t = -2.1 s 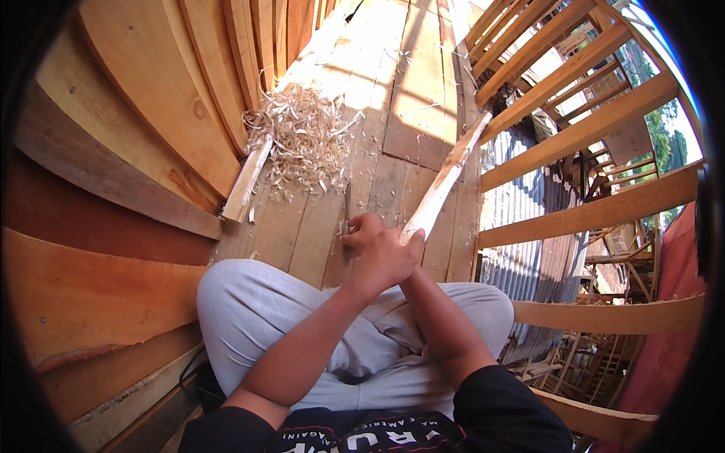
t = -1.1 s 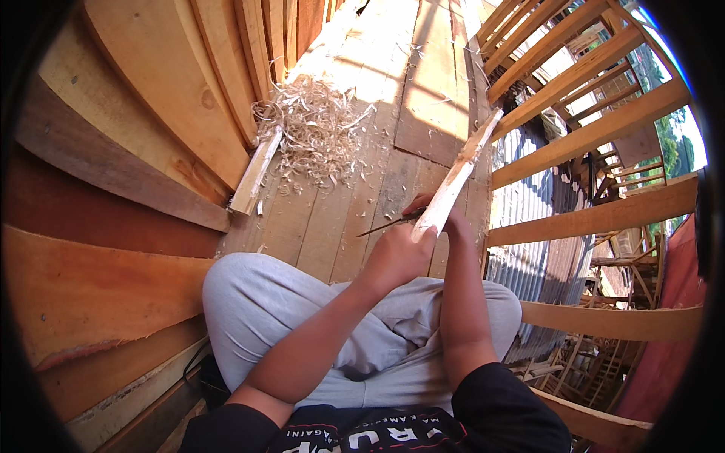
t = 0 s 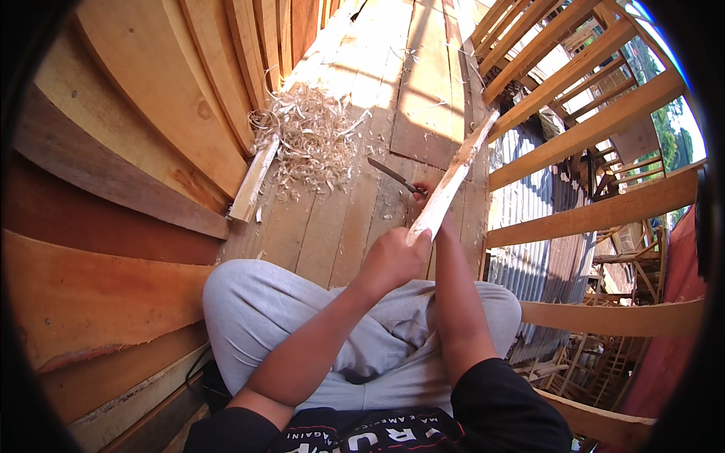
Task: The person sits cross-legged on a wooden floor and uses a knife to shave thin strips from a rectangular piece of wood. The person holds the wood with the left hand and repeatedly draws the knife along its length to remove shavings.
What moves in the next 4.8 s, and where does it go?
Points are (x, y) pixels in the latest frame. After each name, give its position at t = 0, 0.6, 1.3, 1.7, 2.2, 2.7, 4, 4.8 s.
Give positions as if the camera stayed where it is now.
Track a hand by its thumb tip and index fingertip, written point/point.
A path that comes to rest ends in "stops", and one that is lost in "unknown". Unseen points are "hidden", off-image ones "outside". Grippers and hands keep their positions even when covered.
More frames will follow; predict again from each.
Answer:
knife: (402, 181) (391, 189) (372, 181) (378, 180) (383, 166) (380, 180) (384, 207) (368, 214)
left hand: (426, 231)/(409, 248) (421, 230)/(407, 244) (423, 231)/(406, 246) (423, 232)/(407, 247) (425, 231)/(410, 249) (426, 232)/(410, 250) (420, 229)/(403, 229) (421, 230)/(397, 231)
right hand: (412, 196)/(412, 188) (386, 208)/(391, 202) (367, 202)/(374, 194) (368, 195)/(373, 189) (375, 176)/(379, 174) (373, 194)/(382, 187) (409, 228)/(414, 222) (372, 224)/(374, 214)

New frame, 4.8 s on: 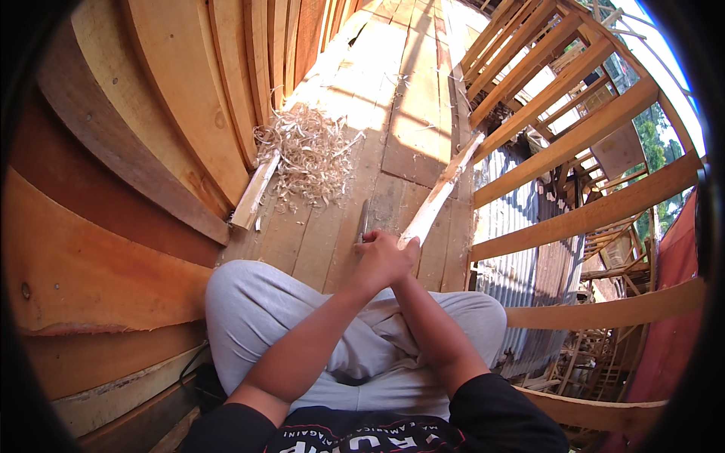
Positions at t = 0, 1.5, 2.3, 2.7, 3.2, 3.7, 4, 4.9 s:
long pale wooden stick: (439, 194) (425, 194) (433, 194) (428, 189) stops
knife: (362, 228) (380, 228) (416, 210) (391, 217) (384, 226) (380, 225) (384, 214) (389, 212)
left hand: (412, 240)/(390, 242) (408, 234)/(401, 255) (392, 225)/(383, 248) (367, 216)/(362, 241) (363, 224)/(362, 245) (366, 224)/(367, 246) stops
right hand: (365, 237)/(367, 228) (394, 237)/(396, 241) (427, 230)/(429, 226) (416, 221)/(415, 238) (414, 218)/(414, 236) (417, 216)/(416, 236) (414, 213)/(414, 234) (421, 205)/(422, 224)

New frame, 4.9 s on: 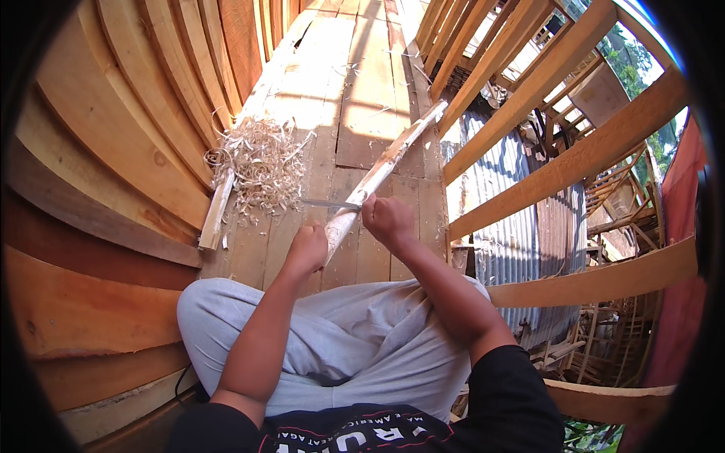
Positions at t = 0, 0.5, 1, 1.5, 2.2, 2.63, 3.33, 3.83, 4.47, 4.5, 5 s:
knife: (343, 205) (375, 175) (364, 188) (388, 172) (371, 175) (356, 194) (399, 170) (361, 193) (371, 187) (402, 167) (437, 156)
right hand: (375, 191)/(382, 211) (395, 176)/(399, 195) (392, 179)/(397, 198) (402, 171)/(403, 191) (391, 175)/(394, 195) (383, 183)/(389, 201) (405, 171)/(406, 190) (387, 180)/(392, 197) (396, 172)/(397, 190) (404, 170)/(403, 189) (434, 166)/(423, 183)

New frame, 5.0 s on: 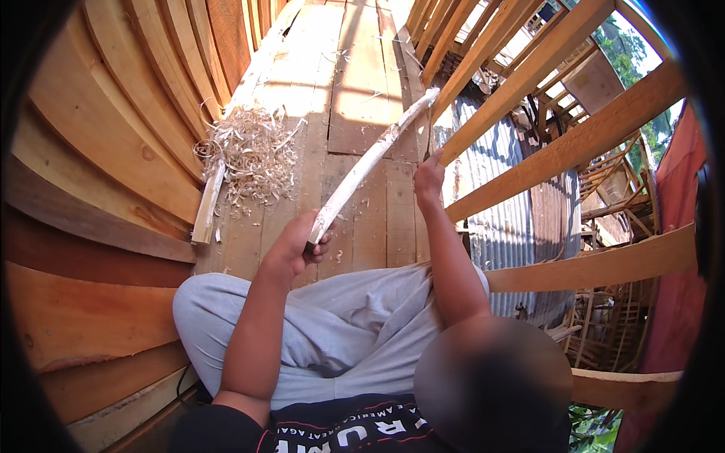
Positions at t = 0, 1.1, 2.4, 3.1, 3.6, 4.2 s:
knife: (431, 142) (381, 219) (369, 234) (340, 187) (337, 195) (387, 194)
left hand: (317, 209)/(331, 226) (320, 208)/(333, 224) (320, 209)/(332, 227) (328, 214)/(341, 233) (336, 211)/(353, 231) (326, 209)/(337, 229)
right hand: (427, 151)/(416, 168) (379, 230)/(382, 234) (385, 220)/(379, 213) (357, 204)/(362, 206) (348, 219)/(350, 218) (402, 206)/(409, 209)

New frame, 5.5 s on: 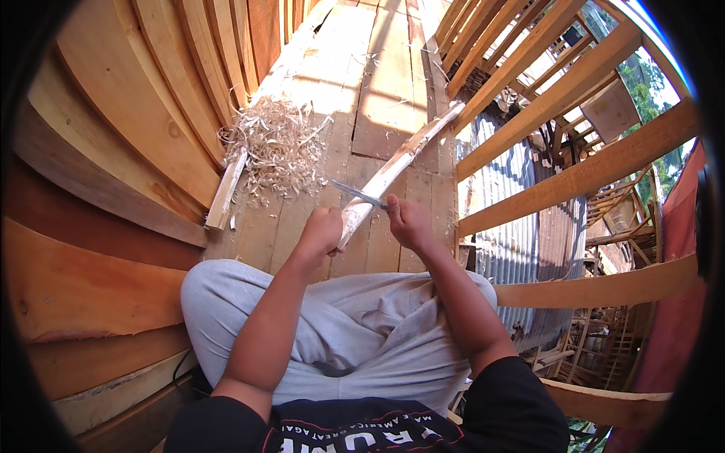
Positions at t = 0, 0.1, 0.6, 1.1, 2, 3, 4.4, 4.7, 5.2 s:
knife: (367, 198) (368, 196) (382, 183) (383, 187) (376, 191) (363, 203) (392, 173) (396, 167) (402, 167)
right hand: (386, 200)/(390, 219) (389, 197)/(393, 219) (402, 184)/(404, 204) (406, 184)/(405, 202) (393, 197)/(398, 206) (398, 182)/(400, 201) (407, 170)/(406, 191) (409, 166)/(407, 187) (411, 166)/(409, 185)

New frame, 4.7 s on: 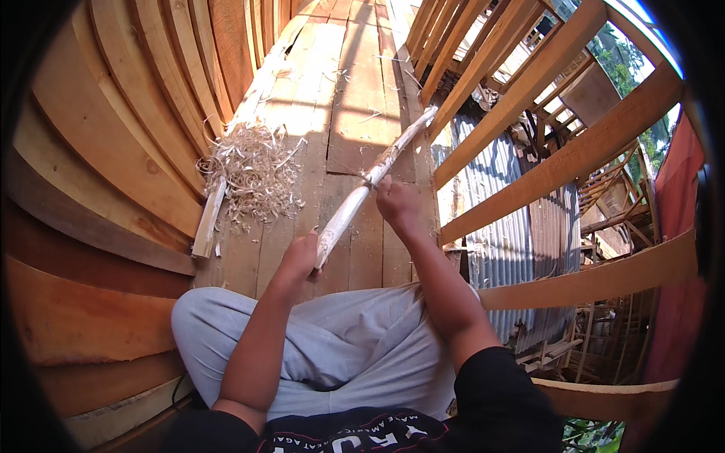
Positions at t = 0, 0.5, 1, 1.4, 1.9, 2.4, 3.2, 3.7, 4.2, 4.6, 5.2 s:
knife: (369, 182) (376, 182) (383, 178) (354, 194) (367, 184) (371, 186) (346, 204) (333, 211) (369, 183) (357, 191) (371, 180)
right hand: (382, 181)/(383, 202) (384, 180)/(385, 199) (393, 176)/(390, 196) (376, 186)/(378, 206) (382, 182)/(384, 200) (381, 182)/(384, 203) (366, 196)/(373, 214) (362, 198)/(370, 219) (387, 181)/(390, 200) (377, 189)/(382, 209) (386, 181)/(389, 201)

